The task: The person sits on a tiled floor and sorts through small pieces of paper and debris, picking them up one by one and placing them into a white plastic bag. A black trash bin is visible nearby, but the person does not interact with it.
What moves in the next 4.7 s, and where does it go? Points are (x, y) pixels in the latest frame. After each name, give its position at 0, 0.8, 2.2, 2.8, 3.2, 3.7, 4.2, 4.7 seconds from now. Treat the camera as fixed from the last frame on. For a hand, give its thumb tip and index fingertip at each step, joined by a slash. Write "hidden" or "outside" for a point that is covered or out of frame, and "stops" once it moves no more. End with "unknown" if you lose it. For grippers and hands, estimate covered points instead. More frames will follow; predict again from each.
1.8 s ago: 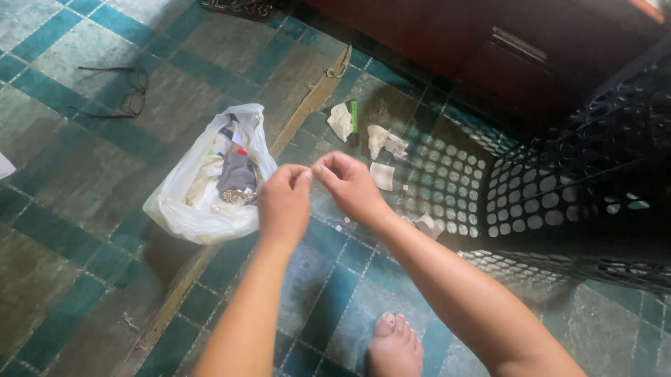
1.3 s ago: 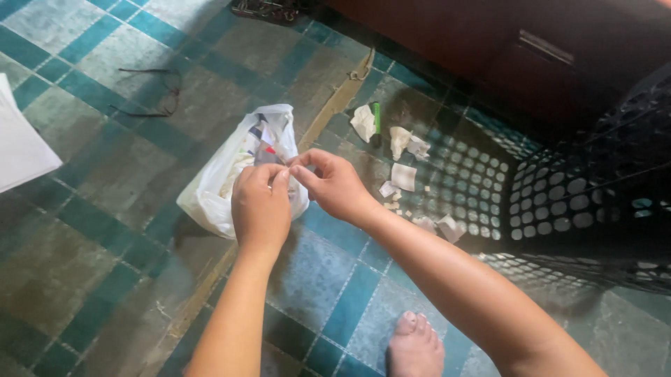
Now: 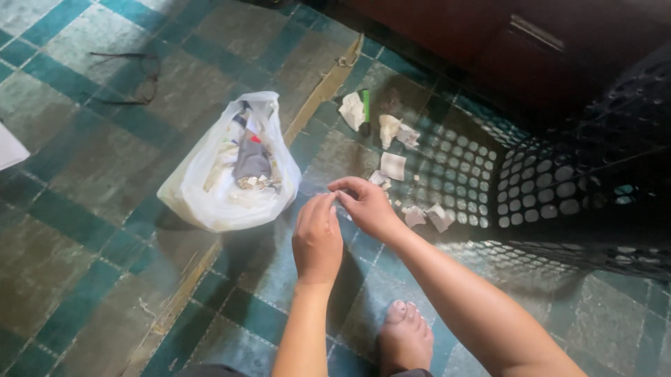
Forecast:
tiny paper square: hidden hidden hidden (359, 198) (352, 185) (331, 170) (275, 167) hidden
left hand: (333, 210)/(333, 195) (360, 227)/(357, 205) (353, 218)/(353, 198) (348, 212)/(346, 193) (350, 192)/(349, 184) (325, 167)/(326, 170) (272, 169)/(268, 169) (263, 174)/(262, 164)
right hand: (339, 196)/(332, 188) (369, 212)/(370, 207) (359, 202)/(363, 198) (361, 195)/(363, 193) (353, 184)/(354, 187) (337, 166)/(332, 169) (305, 175)/(285, 155) (325, 177)/(305, 154)

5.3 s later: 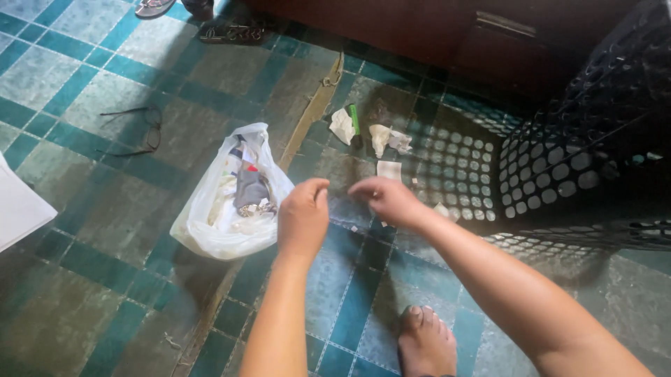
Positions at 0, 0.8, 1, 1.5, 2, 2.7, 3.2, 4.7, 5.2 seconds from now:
square white paper piece: (389, 171) (389, 171) (389, 171) (389, 171) (393, 170) (404, 161) stops
folded white paper piece: (441, 210) (441, 210) (441, 210) (441, 210) (441, 210) (441, 210) (441, 210) (370, 181) (365, 174)
small white paper piece: (371, 184) (371, 184) (371, 184) (368, 178) (368, 176) (357, 162) stops
crumpled white paper scrap: (410, 192) (410, 192) (410, 192) (410, 192) (410, 192) (410, 192) (410, 192) (376, 165) (368, 163)
left hand: (324, 191)/(325, 182) (343, 230)/(346, 218) (357, 239)/(356, 221) (366, 239)/(360, 208) (368, 238)/(360, 207) (417, 245)/(411, 215) (424, 258)/(420, 228) (372, 215)/(365, 188) (354, 209)/(340, 186)
right hand: (373, 202)/(352, 192) (380, 210)/(367, 204) (385, 221)/(382, 198) (373, 221)/(373, 185) (379, 205)/(374, 179) (460, 221)/(460, 206) (468, 239)/(487, 220) (387, 188)/(393, 167) (403, 191)/(421, 168)

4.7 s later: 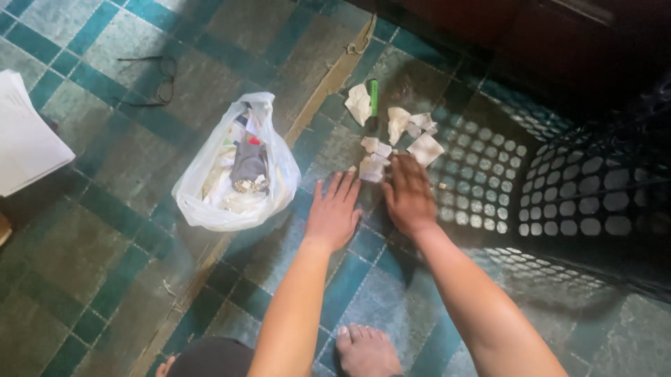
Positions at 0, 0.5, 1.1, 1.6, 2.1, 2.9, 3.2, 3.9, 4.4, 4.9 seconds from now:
left hand: (359, 213)/(357, 180) (340, 203)/(328, 176) (332, 216)/(324, 182) (327, 217)/(319, 187) (322, 215)/(315, 186) (314, 215)/(312, 188) (309, 215)/(309, 190) (310, 193)/(310, 184) (315, 196)/(316, 183) (317, 176)/(316, 174)
right hand: (383, 185)/(395, 160) (404, 188)/(431, 164) (357, 199)/(351, 185) (340, 194)/(339, 189) (334, 187)/(336, 181) (319, 179)/(322, 172) (321, 180)/(322, 172) (336, 185)/(331, 176) (322, 185)/(323, 179) (326, 176)/(327, 174)

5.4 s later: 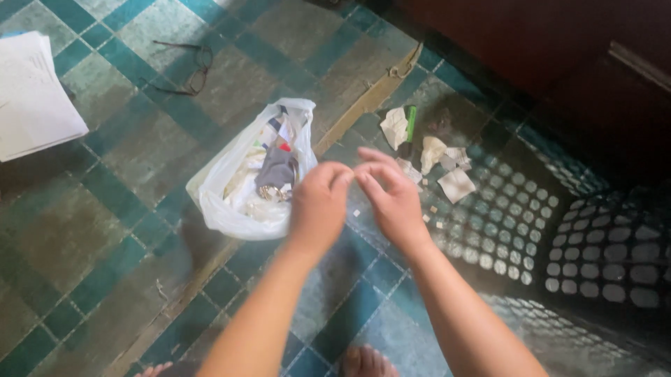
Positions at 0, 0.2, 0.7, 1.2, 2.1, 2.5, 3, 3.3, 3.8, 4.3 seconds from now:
tiny paper square: (353, 172) (314, 172) hidden hidden hidden hidden hidden hidden hidden hidden
tiny paper square: (356, 213) (356, 213) (356, 213) hidden hidden hidden hidden (354, 199) (331, 183) hidden
left hand: (345, 174)/(347, 173) (307, 172)/(306, 172) (268, 180)/(266, 171) (341, 210)/(345, 204) (339, 237)/(347, 219) (338, 233)/(343, 215) (338, 235)/(341, 215) (340, 212)/(342, 201) (321, 188)/(325, 189) (218, 192)/(218, 176)
right hand: (361, 179)/(356, 176) (338, 169)/(327, 162) (325, 186)/(314, 170) (365, 206)/(361, 199) (355, 215)/(359, 212) (352, 212)/(355, 209) (352, 213)/(353, 211) (358, 203)/(356, 201) (334, 189)/(331, 184) (276, 192)/(261, 173)

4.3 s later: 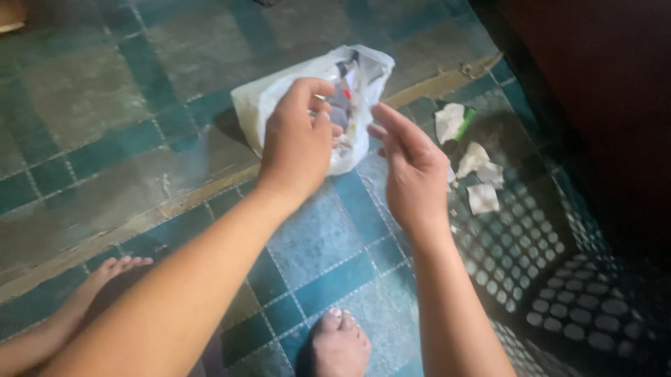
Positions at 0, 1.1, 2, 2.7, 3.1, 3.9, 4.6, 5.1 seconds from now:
tiny paper square: (475, 234) (475, 234) hidden hidden hidden (478, 242) (501, 204) (443, 153)
left hand: (326, 108)/(332, 92) (436, 228)/(450, 219) (447, 245)/(459, 229) (455, 250)/(460, 232) (450, 241)/(451, 229) (456, 243)/(458, 230) (489, 202)/(485, 199) (432, 151)/(423, 145)
right hand: (386, 134)/(377, 108) (473, 243)/(473, 237) (484, 242)/(484, 241) (482, 246)/(484, 245) (478, 249)/(478, 247) (470, 244)/(472, 242) (484, 204)/(481, 206) (433, 156)/(430, 154)

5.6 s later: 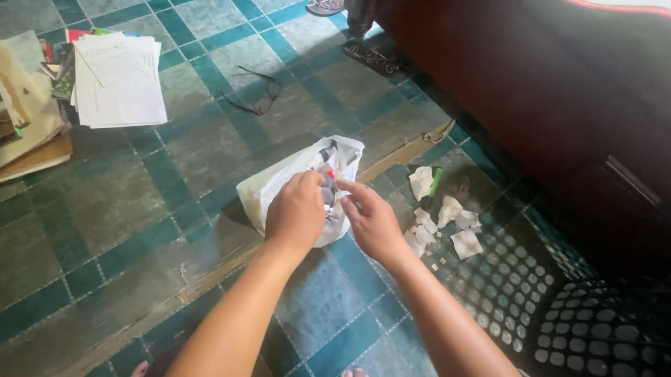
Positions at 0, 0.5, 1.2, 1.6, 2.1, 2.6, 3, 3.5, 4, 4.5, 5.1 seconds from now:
tiny paper square: (435, 250) (435, 250) (435, 250) (435, 250) (435, 250) (433, 249) (430, 249) (428, 248) (397, 214) (339, 182) hidden
left hand: (319, 190)/(320, 181) (332, 203)/(334, 183) (415, 239)/(420, 214) (427, 255)/(433, 239) (434, 271)/(440, 253) (428, 281)/(431, 259) (427, 282)/(431, 261) (440, 261)/(438, 246) (425, 217)/(419, 215) (363, 184)/(360, 183) (382, 205)/(385, 198)
right hand: (343, 200)/(338, 182) (372, 206)/(370, 187) (443, 230)/(442, 213) (459, 260)/(456, 251) (470, 268)/(472, 256) (465, 262)/(465, 262) (464, 263)/(462, 261) (457, 254)/(458, 252) (428, 217)/(427, 218) (396, 190)/(389, 181) (415, 212)/(408, 202)

